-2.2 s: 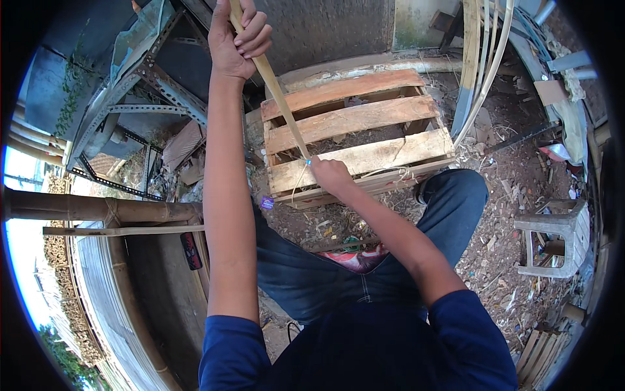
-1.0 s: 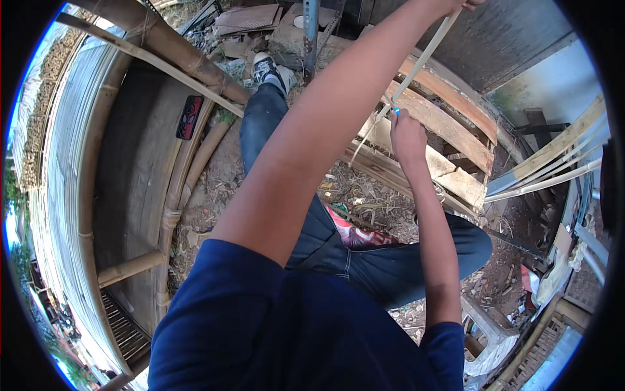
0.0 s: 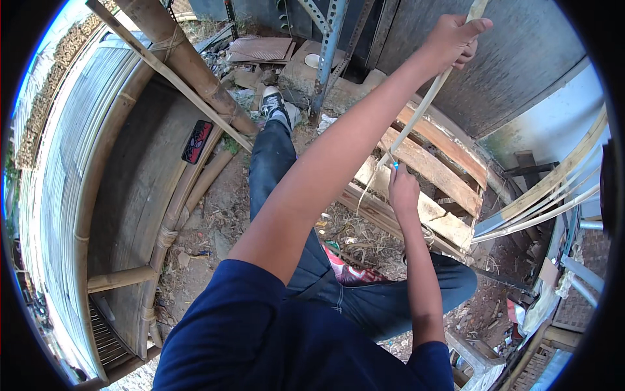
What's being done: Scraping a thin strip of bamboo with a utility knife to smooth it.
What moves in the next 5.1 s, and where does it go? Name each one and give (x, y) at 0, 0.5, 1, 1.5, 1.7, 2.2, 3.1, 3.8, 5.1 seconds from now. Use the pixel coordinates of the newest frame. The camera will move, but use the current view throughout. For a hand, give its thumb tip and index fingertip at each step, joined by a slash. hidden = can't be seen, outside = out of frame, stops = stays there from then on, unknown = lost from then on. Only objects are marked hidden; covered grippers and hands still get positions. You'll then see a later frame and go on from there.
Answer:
long thin bamboo strip: (439, 82) (458, 94) (467, 102) (470, 97) (473, 105) (480, 123) (472, 112) (473, 119) hidden
blue-handled utility knife: (395, 165) (388, 180) (388, 177) (411, 146) (405, 156) (386, 169) (381, 174) (381, 175) hidden
left hand: (495, 30)/(470, 44) (514, 45)/(491, 65) (508, 45)/(487, 70) (503, 29)/(487, 60) (512, 33)/(498, 69) (531, 61)/(510, 88) (522, 48)/(503, 71) (528, 57)/(508, 79) (535, 67)/(509, 81)
right hand: (391, 173)/(398, 178) (386, 180)/(393, 184) (387, 179)/(392, 186) (408, 152)/(412, 162) (404, 158)/(407, 167) (390, 175)/(391, 176) (383, 180)/(387, 182) (385, 179)/(388, 182) (391, 167)/(396, 173)

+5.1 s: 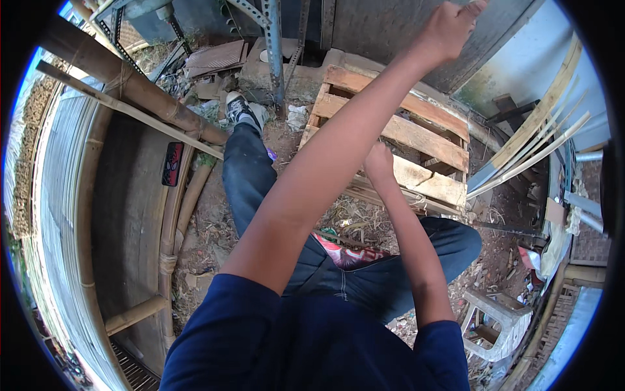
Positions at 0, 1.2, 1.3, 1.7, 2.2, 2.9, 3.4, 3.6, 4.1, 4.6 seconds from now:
long thin bamboo strip: hidden outside outside outside outside hidden hidden hidden (368, 109) (389, 52)
blue-handled utility knife: hidden hidden hidden (365, 163) (366, 170) (364, 162) (359, 146) (358, 165) (352, 159) (363, 162)
left hand: outside/(454, 21) outside/(430, 19) outside/(424, 21) outside outside/(422, 0) outside/(429, 13) outside/(434, 10) outside/(441, 16) outside/(414, 2) outside
right hand: (361, 142)/(368, 146) (360, 154)/(371, 158) (361, 151)/(372, 156) (362, 164)/(370, 170) (362, 169)/(366, 176) (364, 165)/(370, 171) (358, 154)/(365, 157) (358, 171)/(363, 171) (355, 169)/(357, 168) (360, 164)/(366, 171)

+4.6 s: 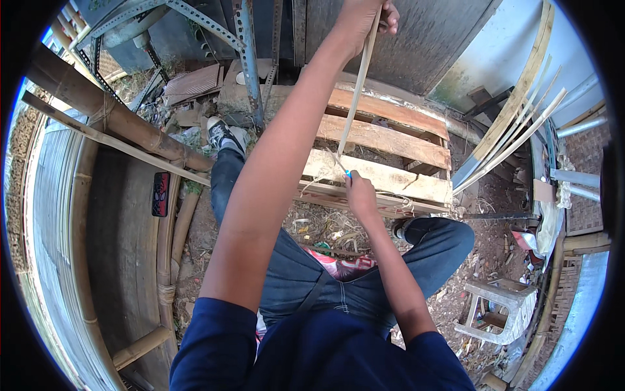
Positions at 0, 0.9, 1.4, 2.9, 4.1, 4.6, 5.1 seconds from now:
long thin bamboo strip: (364, 65) (364, 76) (367, 75) (382, 75) (380, 68) stops
blue-handled utility knife: (348, 174) (357, 152) (353, 169) (342, 182) (347, 175) (363, 177) (373, 177)
left hand: outside/(392, 2) outside/(400, 2) outside/(404, 9) (430, 2)/(420, 15) (418, 1)/(411, 14) outside/(404, 12) outside/(394, 14)
right hand: (346, 176)/(352, 182) (354, 154)/(364, 160) (352, 171)/(361, 175) (342, 184)/(347, 188) (346, 175)/(351, 184) (361, 180)/(368, 178) (374, 183)/(381, 171)

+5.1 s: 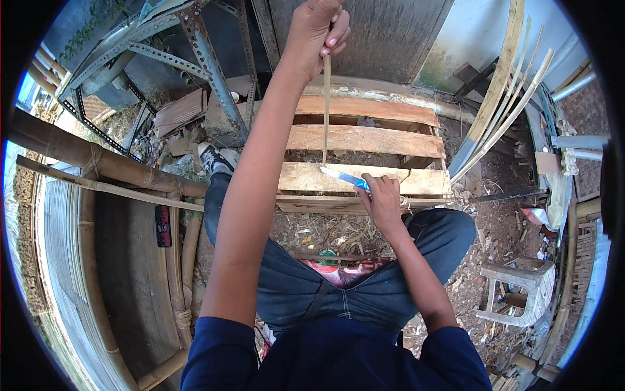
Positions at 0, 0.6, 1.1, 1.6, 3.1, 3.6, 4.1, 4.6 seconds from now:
long thin bamboo strip: (327, 76) (340, 79) (350, 77) (345, 79) (342, 72) (340, 70) (351, 76) (348, 73)
blue-handled utility knife: (358, 183) (357, 186) (360, 186) (346, 152) (333, 170) (341, 127) (339, 132) (339, 140)
left hand: outside/(335, 12) outside/(347, 15) outside/(363, 16) outside/(367, 14) outside/(355, 22) outside/(352, 21) outside/(371, 23) outside/(357, 27)
right hand: (360, 189)/(365, 176) (358, 194)/(366, 193) (359, 189)/(366, 185) (343, 157)/(354, 159) (332, 171)/(343, 173) (337, 132)/(350, 137) (337, 136)/(352, 142) (338, 143)/(352, 148)

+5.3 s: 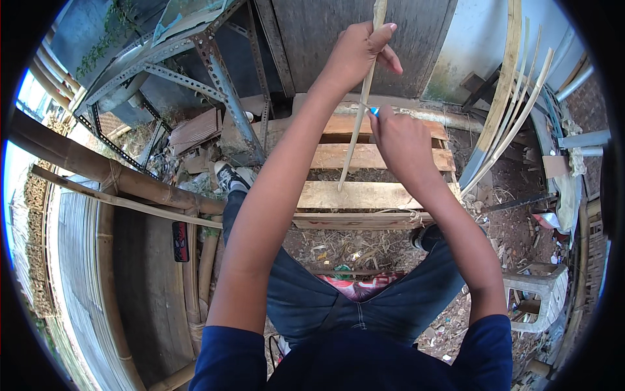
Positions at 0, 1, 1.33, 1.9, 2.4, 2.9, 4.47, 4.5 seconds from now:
long thin bamboo strip: (367, 86) (373, 87) (355, 90) (344, 102) (353, 102) (361, 108) (358, 94) (360, 94)
blue-handled utility knife: (373, 110) (383, 106) (349, 178) (350, 185) (348, 178) (349, 191) (363, 110) (366, 111)
left hand: (401, 28)/(390, 54) (406, 33)/(396, 60) (368, 22)/(356, 55) (352, 19)/(346, 55) (368, 16)/(361, 54) (377, 28)/(367, 66) (382, 15)/(370, 49) (381, 15)/(369, 49)
right hand: (371, 117)/(388, 125) (378, 110)/(391, 120) (349, 179)/(361, 180) (349, 185)/(360, 187) (347, 180)/(359, 182) (348, 194)/(358, 197) (363, 119)/(379, 125) (362, 118)/(378, 124)

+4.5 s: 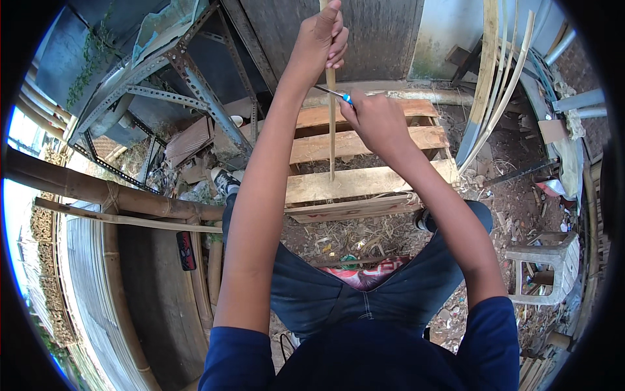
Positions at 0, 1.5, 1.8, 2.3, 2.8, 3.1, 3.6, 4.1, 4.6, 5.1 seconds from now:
long thin bamboo strip: (331, 80) (309, 86) (312, 83) (274, 80) (316, 85) (326, 75) (321, 80) (333, 85) (342, 88) (344, 88)
blue-handled utility knife: (345, 97) (329, 165) (327, 143) (315, 125) (327, 158) (330, 156) (336, 122) (330, 147) (342, 132) (360, 178)
left hand: outside/(334, 35) (280, 6)/(289, 45) (286, 1)/(294, 39) (235, 18)/(251, 48) (290, 1)/(299, 41) outside/(314, 35) outside/(309, 35) (329, 2)/(327, 40) outside/(350, 34) (362, 10)/(353, 46)
right hand: (342, 105)/(360, 109) (332, 168)/(341, 168) (326, 147)/(336, 147) (316, 132)/(331, 129) (329, 160)/(341, 158) (330, 159)/(341, 157) (330, 127)/(344, 127) (331, 151)/(344, 150) (342, 134)/(356, 139) (358, 179)/(368, 177)

